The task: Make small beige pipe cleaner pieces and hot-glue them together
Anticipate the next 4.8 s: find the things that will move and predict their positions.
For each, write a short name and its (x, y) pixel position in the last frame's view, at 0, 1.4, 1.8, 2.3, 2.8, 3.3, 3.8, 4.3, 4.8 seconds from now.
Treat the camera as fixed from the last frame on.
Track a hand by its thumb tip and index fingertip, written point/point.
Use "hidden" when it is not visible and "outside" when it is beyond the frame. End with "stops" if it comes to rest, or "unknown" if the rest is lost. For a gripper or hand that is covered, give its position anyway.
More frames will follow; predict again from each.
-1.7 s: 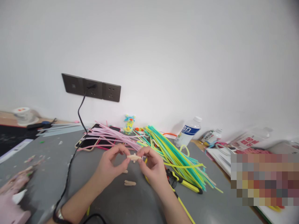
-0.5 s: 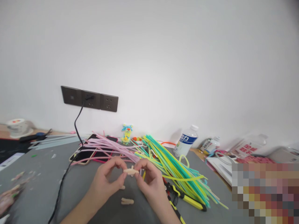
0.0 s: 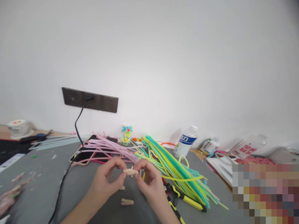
pink hot glue gun: (6, 203) (6, 203) (6, 203) (6, 203) (6, 203) (6, 203) (6, 203) (71, 181) (121, 164)
right hand: (135, 173)/(136, 173) (135, 169)/(135, 168) (134, 171)/(133, 171) (134, 171)/(132, 168) (134, 171)/(132, 170) (134, 170)/(135, 160) outside unknown

